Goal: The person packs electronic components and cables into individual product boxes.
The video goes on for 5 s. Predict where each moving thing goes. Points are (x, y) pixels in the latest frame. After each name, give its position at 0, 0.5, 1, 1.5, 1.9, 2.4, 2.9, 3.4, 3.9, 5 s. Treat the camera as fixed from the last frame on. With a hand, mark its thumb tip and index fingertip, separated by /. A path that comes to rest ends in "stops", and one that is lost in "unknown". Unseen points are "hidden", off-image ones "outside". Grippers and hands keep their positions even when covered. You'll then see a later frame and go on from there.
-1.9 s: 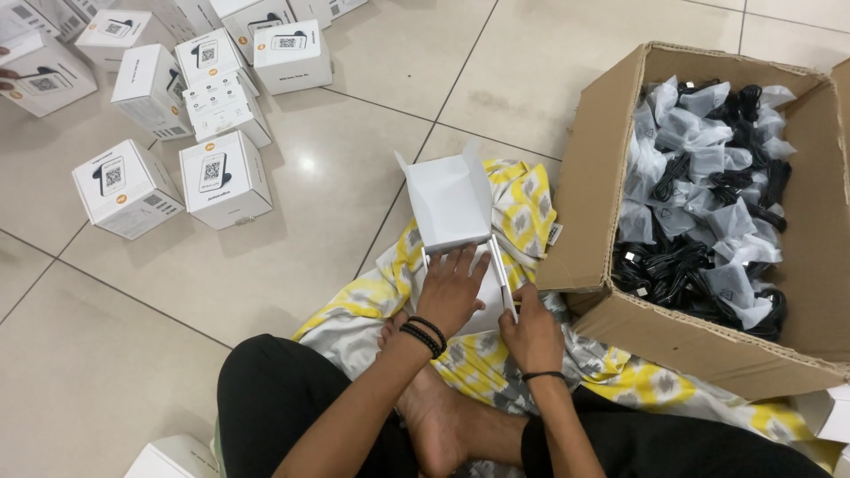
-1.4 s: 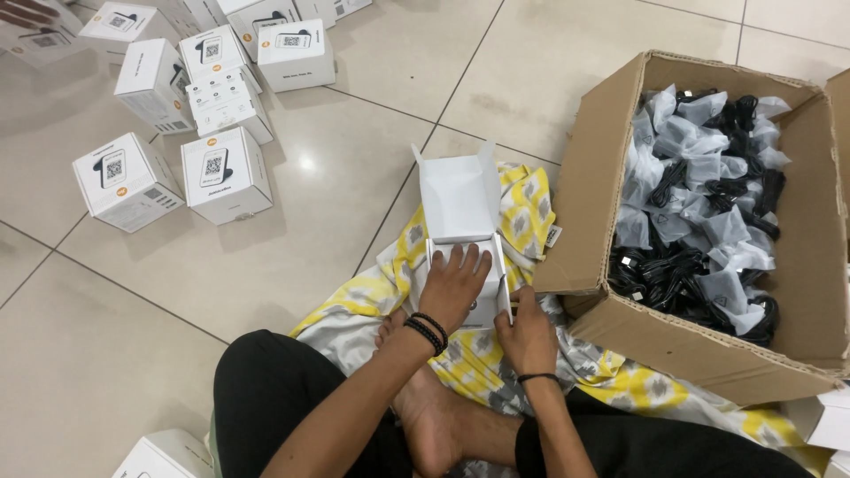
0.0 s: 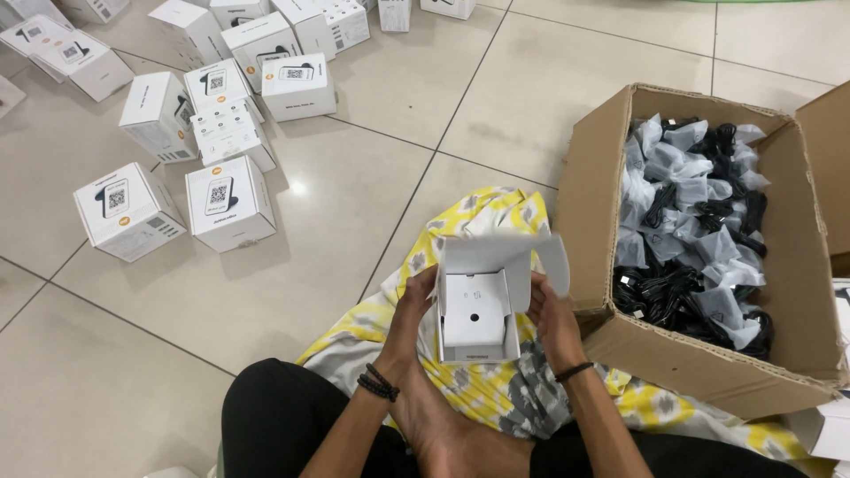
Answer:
white product box: (478, 308) (486, 328) (480, 327) (494, 339) (494, 341) (500, 341) (498, 339) (498, 339) (488, 313) outside
left hand: (410, 279)/(436, 266) (430, 305)/(446, 298) (466, 325)/(439, 290) (431, 309)/(461, 281) (445, 306)/(476, 290) (481, 326)/(498, 310) (482, 327)/(498, 320) (469, 315)/(494, 311) (465, 320)/(441, 272) outside
right hand: (553, 282)/(527, 275) (547, 299)/(520, 295) (496, 320)/(515, 291) (556, 306)/(522, 287) (542, 306)/(509, 298) (542, 305)/(511, 299) (537, 306)/(508, 299) (535, 307)/(508, 298) (513, 313)/(526, 275) outside

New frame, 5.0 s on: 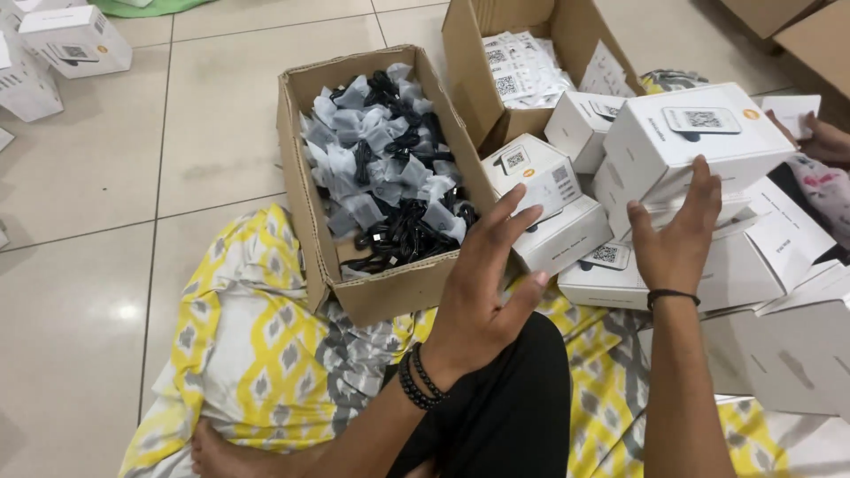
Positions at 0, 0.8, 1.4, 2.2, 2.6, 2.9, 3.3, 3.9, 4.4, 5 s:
white product box: hidden outside outside (252, 350) (257, 341) (240, 338) (232, 347) (260, 350) (270, 356) (251, 348)
white cardboard insert: hidden hidden hidden hidden hidden hidden hidden (272, 341) (213, 316) (154, 377)
left hand: (535, 273)/(527, 209) outside outside (266, 400)/(216, 372) (285, 413)/(248, 361) (249, 420)/(237, 371) (214, 397)/(216, 368) (255, 355)/(243, 339) (194, 363)/(143, 326) (143, 392)/(97, 381)
right hand: (633, 203)/(699, 166) outside outside (299, 349)/(302, 347) (303, 361)/(314, 363) (296, 376)/(290, 366) (278, 397)/(271, 364) (283, 402)/(283, 387) (282, 404)/(283, 384) (286, 333)/(287, 312)

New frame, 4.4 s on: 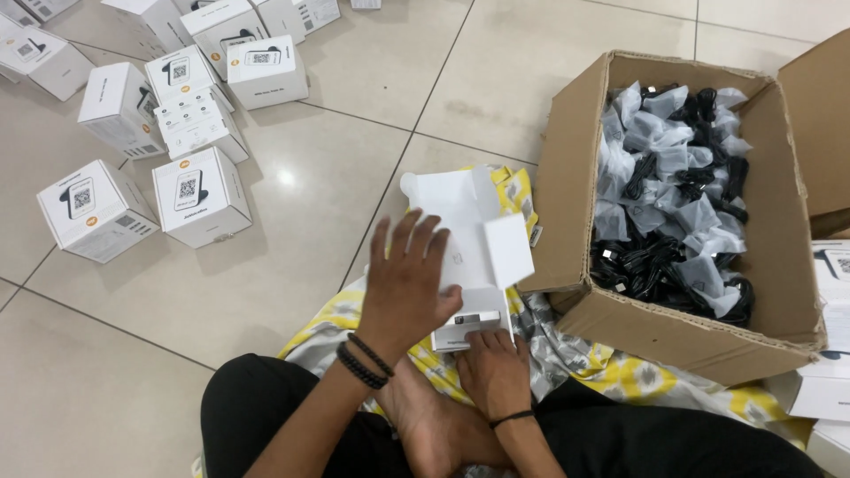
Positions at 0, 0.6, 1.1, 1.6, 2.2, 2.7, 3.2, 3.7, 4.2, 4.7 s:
white cardboard insert: (475, 255) (376, 267) (362, 269) stops
coiled black USB cable: hidden hidden hidden (838, 289) (825, 281) (459, 297) (445, 303) stops
plastic-wrapped power adapter: hidden hidden hidden (715, 246) (658, 263) (414, 309) (441, 333) (469, 303) (473, 286) (468, 280)
left hand: (453, 288)/(439, 236) (372, 276)/(350, 247) (537, 305)/(538, 277) (698, 285)/(712, 278) (664, 284)/(644, 259) (419, 313)/(420, 294) (442, 311)/(437, 318) (444, 317)/(438, 279) (443, 316)/(439, 278) (417, 315)/(393, 279)
right hand: (463, 356)/(470, 340) (541, 312)/(548, 293) (679, 258)/(669, 247) (805, 290)/(815, 288) (790, 281)/(800, 278) (470, 302)/(464, 284) (442, 364)/(450, 318) (467, 308)/(472, 322) (474, 283)/(471, 295) (464, 287)/(476, 262)

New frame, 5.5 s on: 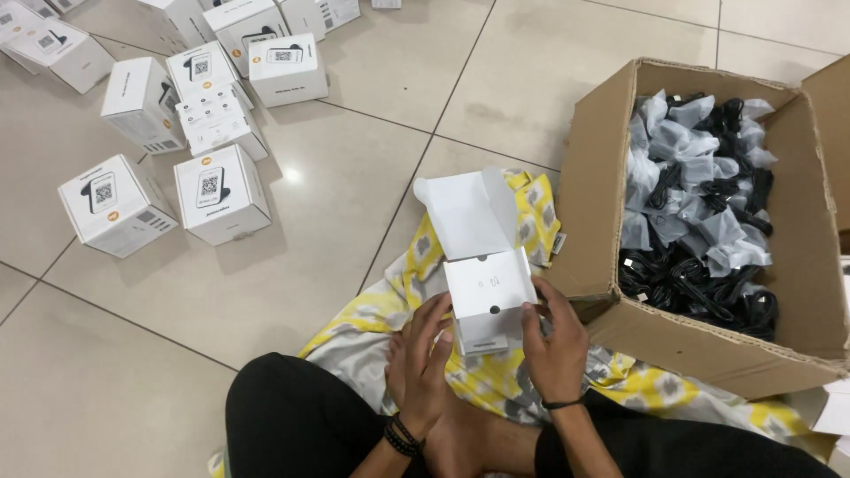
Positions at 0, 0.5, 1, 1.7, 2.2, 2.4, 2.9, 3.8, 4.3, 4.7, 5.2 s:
white product box: (487, 308) (487, 308) (490, 301) (486, 302) (502, 306) (503, 306) (494, 313) (499, 320) (484, 300) (515, 326) outside
left hand: (451, 332)/(448, 298) (457, 335)/(460, 304) (468, 333)/(454, 302) (435, 224)/(442, 227) (437, 264)/(458, 250) (444, 282)/(455, 257) (474, 329)/(450, 288) (448, 315)/(445, 273) (451, 319)/(436, 276) (496, 356)/(460, 297) outside
right hand: (526, 305)/(535, 278) (539, 309)/(545, 283) (529, 318)/(533, 289) (536, 220)/(513, 228) (570, 254)/(523, 254) (572, 273)/(531, 262) (518, 317)/(529, 285) (558, 307)/(542, 281) (528, 307)/(516, 291) (540, 319)/(553, 279) outside

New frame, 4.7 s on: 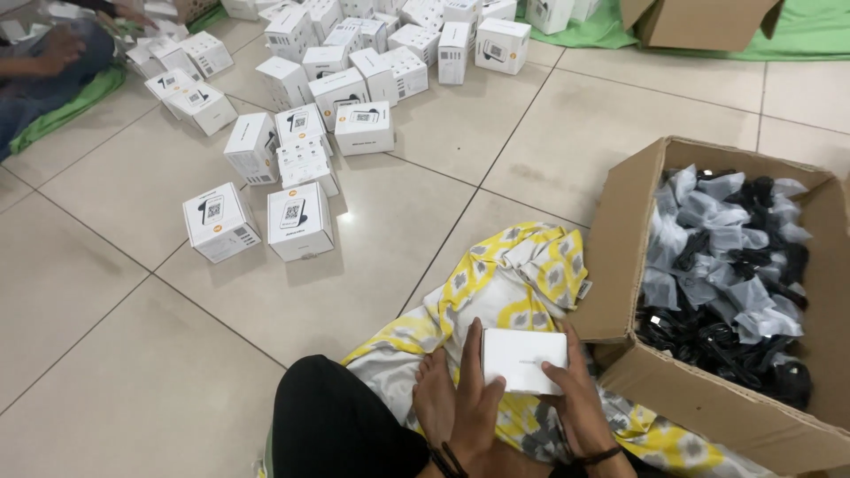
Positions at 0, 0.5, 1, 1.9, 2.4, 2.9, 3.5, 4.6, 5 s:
white product box: (523, 360) outside outside hidden hidden hidden hidden hidden hidden
white product box: hidden hidden hidden outside (289, 388) (491, 316) (496, 313) (482, 317) (499, 335)
left hand: (504, 385)/(478, 329) outside outside/(806, 421) unknown
right hand: (547, 358)/(566, 326) outside outside (434, 361)/(423, 365) (419, 358)/(412, 352) (513, 352)/(505, 349) (508, 361)/(511, 367) (482, 377)/(491, 353) (482, 386)/(489, 359)

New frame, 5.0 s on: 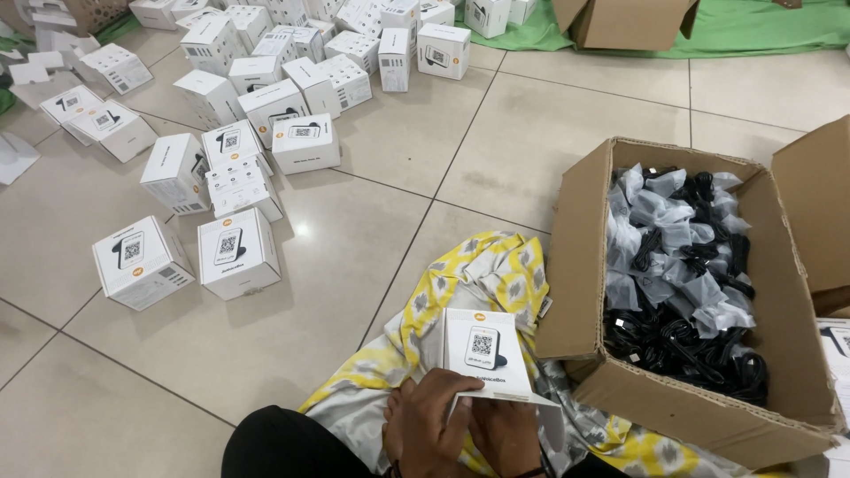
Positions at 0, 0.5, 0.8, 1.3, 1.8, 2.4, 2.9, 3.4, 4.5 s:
white product box: (485, 358) (468, 368) (465, 361) (468, 360) (469, 361) (474, 352) stops
white cardboard insert: hidden (465, 366) (465, 366) (475, 354) (479, 349) (383, 310) (380, 299) stops
coiled black USB cable: hidden hidden hidden hidden hidden hidden (682, 345) (761, 345) (562, 346)
plastic-wrapped power adapter: hidden hidden hidden hidden hidden hidden hidden (632, 271) (430, 339)
left hand: (465, 404)/(476, 384) (474, 312)/(450, 256) (431, 266)/(444, 231) (463, 364)/(456, 337) (466, 363)/(459, 332) (378, 317)/(352, 302) (451, 341)/(443, 315) (634, 306)/(637, 299) (420, 356)/(419, 342)
right hand: (471, 414)/(474, 383) (465, 424)/(468, 410) (466, 420)/(469, 407) (465, 415)/(469, 403) (464, 416)/(470, 407) (476, 401)/(483, 391) (682, 337)/(690, 334) (728, 326)/(734, 319) (578, 346)/(577, 330)

